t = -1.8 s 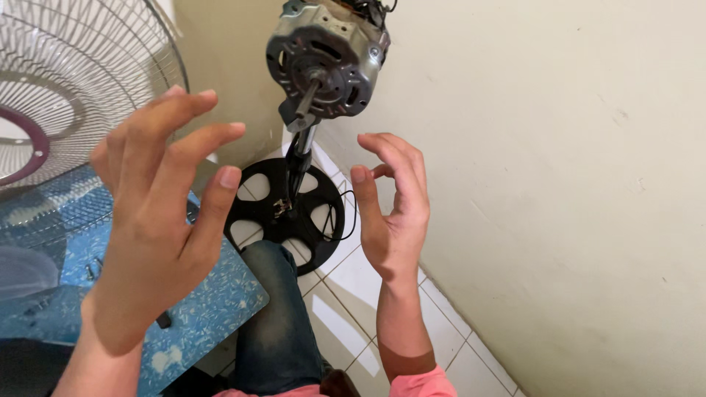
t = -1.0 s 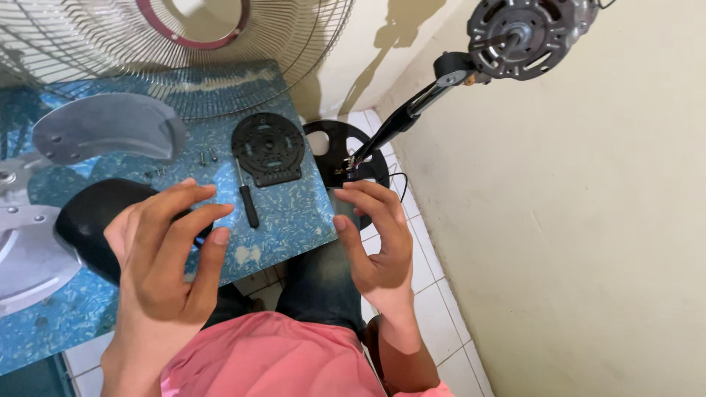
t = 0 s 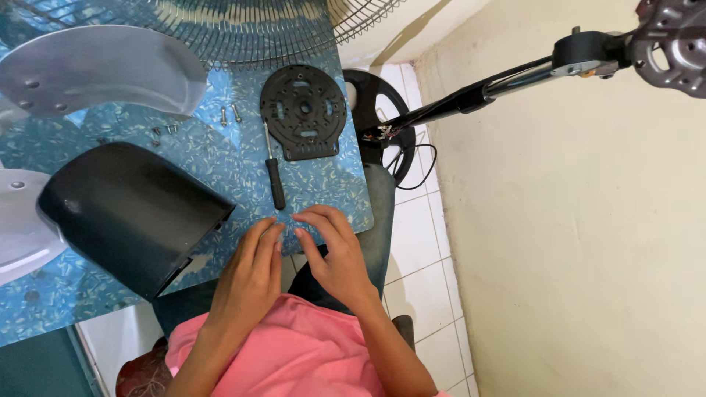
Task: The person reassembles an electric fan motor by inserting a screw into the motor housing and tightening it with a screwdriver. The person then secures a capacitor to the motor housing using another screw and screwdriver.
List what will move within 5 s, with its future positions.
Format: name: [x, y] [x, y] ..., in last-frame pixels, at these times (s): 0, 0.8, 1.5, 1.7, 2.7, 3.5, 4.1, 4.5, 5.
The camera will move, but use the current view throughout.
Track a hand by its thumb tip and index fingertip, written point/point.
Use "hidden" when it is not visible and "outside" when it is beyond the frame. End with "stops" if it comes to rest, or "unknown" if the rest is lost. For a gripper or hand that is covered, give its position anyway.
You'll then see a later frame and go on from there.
black-handled screwdriver: [274, 169] [274, 169] [282, 166] [284, 170] [381, 224] [618, 263] outside outside outside
metal fan motor: [675, 42] [675, 42] [675, 42] [675, 42] [675, 42] [675, 42] [675, 42] [682, 57] outside
left hand: [278, 245]/[278, 224] [274, 227]/[272, 204] [268, 223]/[275, 208] [269, 223]/[276, 208] [364, 230]/[363, 200] outside outside outside outside
right hand: [296, 232]/[296, 216] [289, 220]/[289, 200] [283, 217]/[291, 184] [286, 221]/[294, 187] [355, 261]/[369, 233] [551, 261]/[562, 245] [636, 218]/[650, 204] [654, 201]/[687, 188] outside

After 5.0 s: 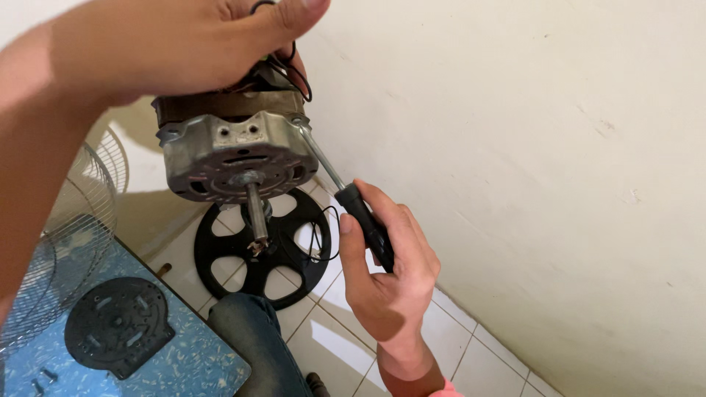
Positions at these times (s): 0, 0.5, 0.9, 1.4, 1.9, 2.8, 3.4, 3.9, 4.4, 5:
black-handled screwdriver: [349, 198] [348, 198] [349, 195] [350, 193] [351, 185] [352, 184] [348, 184] [348, 182] [354, 185] [353, 189]
metal fan motor: [235, 135] [234, 133] [243, 139] [249, 143] [249, 142] [252, 141] [251, 144] [240, 142] [239, 145] [239, 151]
left hand: [321, 10]/[291, 55] outside/[279, 52] outside/[284, 51] [280, 9]/[273, 73] [286, 16]/[286, 77] [310, 33]/[283, 70] [315, 51]/[282, 68] [285, 70]/[280, 75] [282, 93]/[273, 90] [291, 94]/[282, 94]
right hand: [348, 216]/[363, 185] [348, 213]/[363, 183] [349, 209]/[367, 180] [355, 206]/[372, 177] [353, 200]/[370, 166] [344, 191]/[366, 183] [343, 186]/[353, 195] [334, 193]/[364, 174] [346, 189]/[364, 178] [342, 196]/[367, 186]

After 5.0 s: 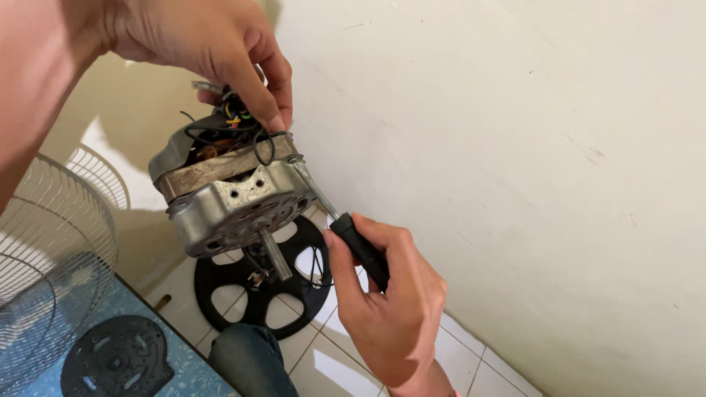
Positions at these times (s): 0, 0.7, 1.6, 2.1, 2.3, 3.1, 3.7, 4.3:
black-handled screwdriver: [343, 226] [338, 222] [337, 218] [332, 220] [335, 218] [332, 219] [332, 213] [351, 209]
metal fan motor: [232, 184] [227, 182] [236, 184] [234, 184] [236, 184] [238, 184] [238, 181] [229, 167]
left hand: [280, 130]/[271, 129] [280, 124]/[269, 125] [283, 84]/[274, 118] [283, 88]/[275, 119] [281, 88]/[270, 117] [288, 92]/[267, 114] [278, 76]/[276, 126] [274, 195]/[206, 81]
right hand: [332, 233]/[356, 222] [331, 224]/[345, 222] [331, 229]/[360, 211] [317, 239]/[352, 212] [329, 232]/[357, 216] [332, 225]/[346, 228] [338, 225]/[352, 215] [368, 224]/[358, 210]

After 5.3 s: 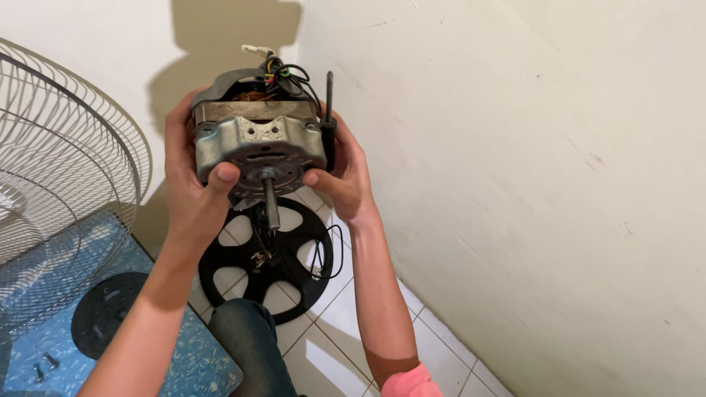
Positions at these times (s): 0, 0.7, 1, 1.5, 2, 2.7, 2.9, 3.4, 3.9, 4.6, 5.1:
black-handled screwdriver: [329, 124] [348, 144] [370, 169] [393, 237] [423, 270] [449, 296] [453, 304] [460, 312] [465, 362] [473, 390] outside
metal fan motor: [260, 137] [274, 151] [295, 173] [315, 245] [345, 282] [376, 291] [388, 323] [386, 299] [380, 325] [383, 336] [386, 340]
left hand: [230, 173]/[205, 96] [238, 183]/[226, 110] [257, 213]/[247, 129] [279, 303]/[265, 195] [313, 357]/[297, 233] [424, 375]/[410, 254] [552, 355]/[497, 304] [456, 268]/[461, 259] [414, 265]/[415, 276] [417, 284]/[431, 280] [417, 290]/[427, 280]
right hand: [305, 178]/[316, 108] [303, 194]/[322, 131] [321, 220]/[345, 153] [337, 297]/[365, 216] [363, 326]/[396, 248] [389, 360]/[418, 277] [396, 361]/[431, 275] [417, 324]/[437, 298] [455, 374]/[478, 351] outside/[495, 384] outside

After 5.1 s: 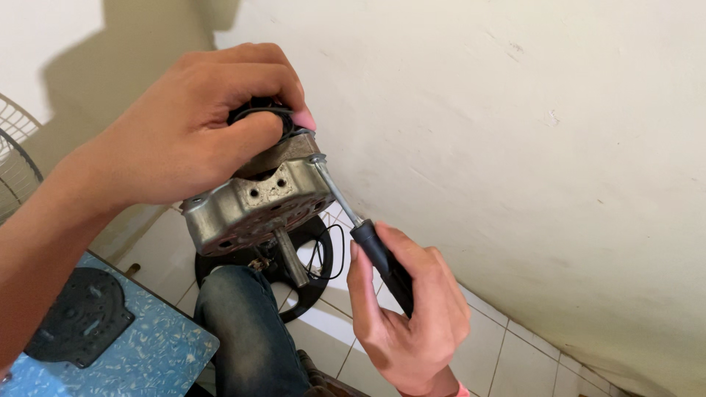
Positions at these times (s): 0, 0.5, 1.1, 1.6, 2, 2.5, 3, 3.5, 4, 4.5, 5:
black-handled screwdriver: [364, 234] [359, 237] [355, 237] [354, 242] [356, 241] [354, 238] [356, 240] [353, 236] [354, 240] [345, 235] [350, 234]
metal fan motor: [256, 185] [251, 190] [254, 190] [249, 193] [250, 194] [257, 192] [253, 193] [249, 195] [249, 196] [244, 196] [240, 195]
left hand: [271, 122]/[290, 121] [282, 135]/[279, 123] [294, 135]/[282, 122] [288, 140]/[277, 124] [286, 141]/[277, 129] [285, 132]/[279, 118] [278, 134]/[283, 125] [276, 140]/[279, 126] [274, 139]/[277, 125] [265, 137]/[274, 124] [264, 137]/[267, 126]
right hand: [360, 243]/[388, 229] [356, 247]/[377, 238] [341, 250]/[374, 226] [354, 248]/[370, 246] [349, 251]/[383, 238] [358, 242]/[371, 245] [348, 248]/[381, 236] [366, 239]/[371, 234] [349, 245]/[374, 236] [341, 243]/[368, 224] [345, 241]/[371, 224]

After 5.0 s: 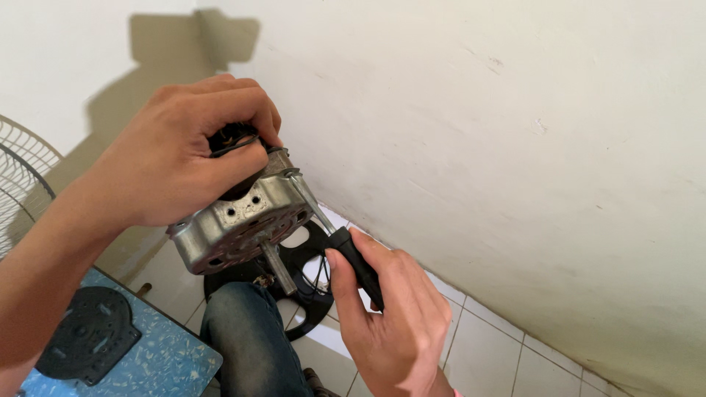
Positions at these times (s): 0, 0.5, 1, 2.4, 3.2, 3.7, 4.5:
left hand: [257, 151]/[261, 141] [259, 151]/[265, 141] [283, 143]/[272, 142] [277, 150]/[270, 152] [271, 145]/[267, 143] [278, 148]/[261, 153] [269, 144]/[263, 145]
right hand: [336, 247]/[359, 230] [342, 243]/[352, 244] [331, 254]/[358, 239] [333, 250]/[360, 244] [342, 248]/[369, 234] [339, 251]/[360, 247] [343, 245]/[365, 226]

